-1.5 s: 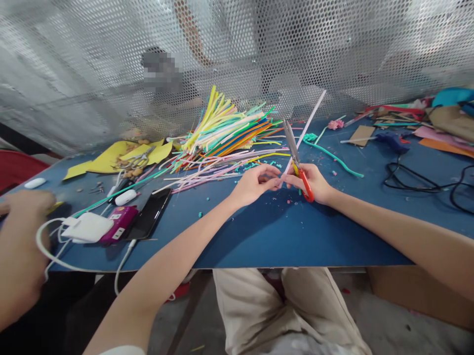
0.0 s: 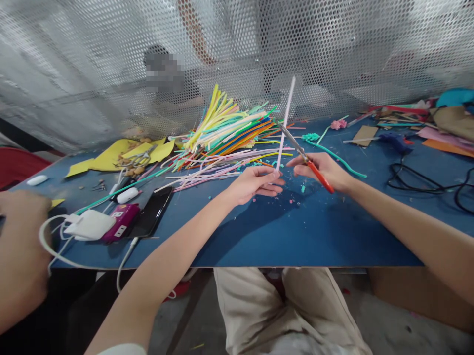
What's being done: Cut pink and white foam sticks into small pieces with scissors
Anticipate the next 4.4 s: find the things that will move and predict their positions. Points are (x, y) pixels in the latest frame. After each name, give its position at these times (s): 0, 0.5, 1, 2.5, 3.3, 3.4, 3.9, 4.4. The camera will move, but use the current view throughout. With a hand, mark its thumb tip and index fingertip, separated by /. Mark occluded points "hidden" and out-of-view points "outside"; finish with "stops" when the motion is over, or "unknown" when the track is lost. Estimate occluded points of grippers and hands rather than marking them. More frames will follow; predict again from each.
scissors with red and yellow handles: (304, 156) (310, 159) (301, 175) (299, 163) (290, 162) (290, 159) (292, 162) (316, 143)
long pale pink fuzzy stick: (285, 125) (260, 98) (288, 121) (284, 154) (284, 154) (283, 148) (281, 150) (285, 109)
left hand: (281, 175)/(281, 176) (272, 166)/(273, 166) (278, 172)/(278, 173) (270, 164)/(270, 165) (273, 162)/(272, 163) (268, 158)/(268, 159) (260, 152)/(261, 155) (273, 161)/(273, 161)
right hand: (293, 172)/(291, 169) (303, 176)/(316, 168) (297, 192)/(310, 190) (292, 180)/(305, 178) (291, 171)/(296, 168) (295, 170)/(298, 168) (296, 172)/(301, 172) (298, 159)/(309, 156)

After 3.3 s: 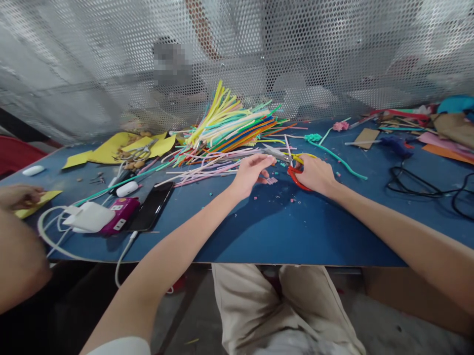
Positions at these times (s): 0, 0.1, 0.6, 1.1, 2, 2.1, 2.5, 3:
scissors with red and yellow handles: (292, 162) (292, 158) (294, 161) (320, 143) (302, 156) (300, 156) (299, 159) (315, 154)
long pale pink fuzzy stick: (288, 149) (289, 146) (287, 148) (296, 106) (290, 115) (291, 113) (235, 90) (306, 103)
left hand: (276, 160)/(275, 162) (271, 156)/(271, 158) (264, 150)/(264, 153) (276, 159)/(276, 159) (287, 169)/(288, 170) (286, 167)/(286, 169) (269, 153)/(270, 156) (288, 170)/(287, 171)
right hand: (293, 170)/(298, 168) (296, 169)/(299, 168) (298, 172)/(302, 171) (301, 158)/(312, 156) (285, 180)/(296, 171) (285, 180)/(295, 171) (285, 176)/(295, 173) (295, 166)/(301, 163)

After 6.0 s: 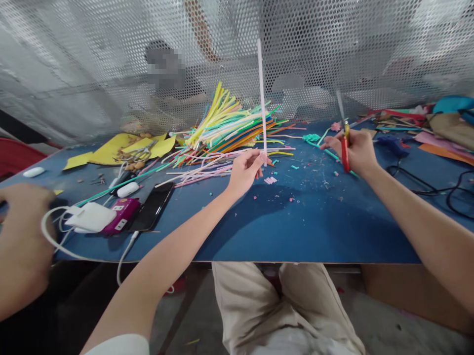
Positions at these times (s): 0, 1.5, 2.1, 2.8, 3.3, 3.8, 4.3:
scissors with red and yellow handles: (345, 129) (323, 148) (321, 149) (320, 152) (318, 152) (315, 152) (311, 155)
long pale pink fuzzy stick: (263, 98) (320, 119) (317, 121) (319, 120) (316, 121) (311, 124) (307, 121)
left hand: (267, 155)/(268, 157) (290, 176)/(293, 178) (290, 175)/(293, 177) (290, 177)/(293, 180) (290, 176)/(295, 177) (291, 180)/(294, 181) (285, 170)/(286, 172)
right hand: (325, 141)/(328, 149) (294, 165)/(297, 162) (293, 166)/(296, 163) (292, 167)/(296, 164) (291, 168)/(294, 164) (290, 170)/(292, 165) (295, 171)/(302, 173)

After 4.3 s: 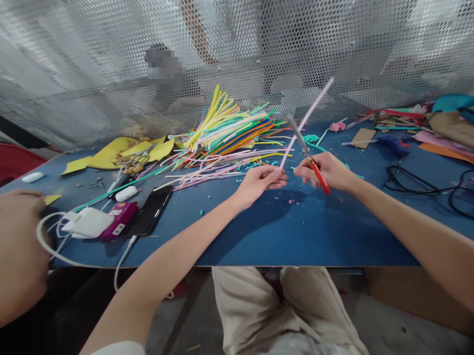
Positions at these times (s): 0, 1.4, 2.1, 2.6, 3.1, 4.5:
scissors with red and yellow handles: (310, 157) (300, 175) (297, 178) (299, 172) (317, 148) (310, 152)
long pale pink fuzzy stick: (304, 122) (297, 139) (303, 127) (278, 150) stops
left hand: (283, 172)/(284, 174) (279, 172)/(280, 175) (280, 176)/(281, 177) (275, 171)/(277, 172) (268, 181)/(274, 174) (259, 173)/(261, 174)
right hand: (293, 173)/(301, 175) (295, 192)/(305, 183) (296, 195)/(303, 188) (296, 184)/(304, 179) (303, 163)/(311, 163) (296, 166)/(299, 167)

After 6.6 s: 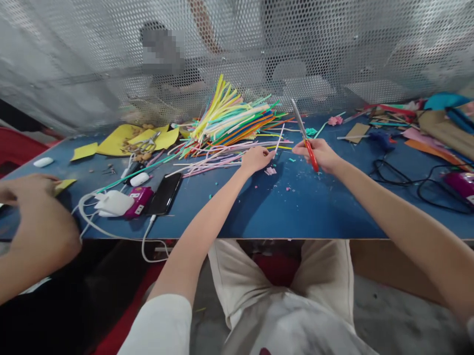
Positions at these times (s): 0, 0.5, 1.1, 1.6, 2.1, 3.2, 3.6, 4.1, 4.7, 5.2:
scissors with red and yellow handles: (306, 140) (303, 142) (291, 153) (290, 151) (298, 148) (297, 151) (296, 152) (296, 151) (297, 144) (292, 149)
long pale pink fuzzy stick: (279, 139) (294, 122) (312, 123) (308, 128) (312, 131) (311, 136) (312, 135) (312, 135) (277, 109) (258, 86)
left hand: (276, 154)/(270, 160) (277, 152)/(274, 158) (274, 163)/(273, 166) (267, 176)/(268, 175) (270, 157)/(270, 155) (278, 158)/(279, 161) (281, 163)/(281, 166) (281, 164)/(281, 168) (266, 146)/(268, 147) (252, 136)/(255, 136)
right hand: (293, 153)/(299, 153) (289, 152)/(295, 152) (278, 162)/(282, 161) (278, 160)/(283, 160) (281, 158)/(281, 154) (280, 159)/(283, 155) (280, 160)/(282, 155) (280, 160)/(281, 156) (285, 155)/(291, 163) (284, 159)/(302, 162)

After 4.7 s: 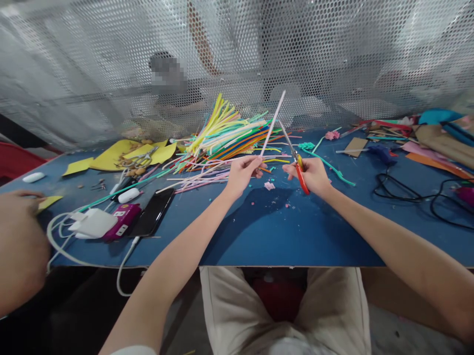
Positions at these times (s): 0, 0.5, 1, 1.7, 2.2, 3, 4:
scissors with red and yellow handles: (295, 158) (291, 163) (284, 173) (282, 175) (281, 174) (281, 175) (315, 154)
long pale pink fuzzy stick: (273, 122) (253, 101) (273, 100) (308, 135) (299, 129) (302, 160) (302, 160)
left hand: (263, 160)/(265, 161) (248, 149)/(251, 150) (258, 157)/(260, 158) (268, 166)/(268, 170) (269, 168)/(269, 172) (268, 166)/(268, 169) (269, 180)/(270, 181)
right hand: (284, 169)/(290, 178) (283, 174)/(302, 176) (277, 184)/(290, 179) (275, 189)/(284, 184) (279, 191)/(288, 184) (280, 188)/(288, 183) (316, 160)/(322, 156)

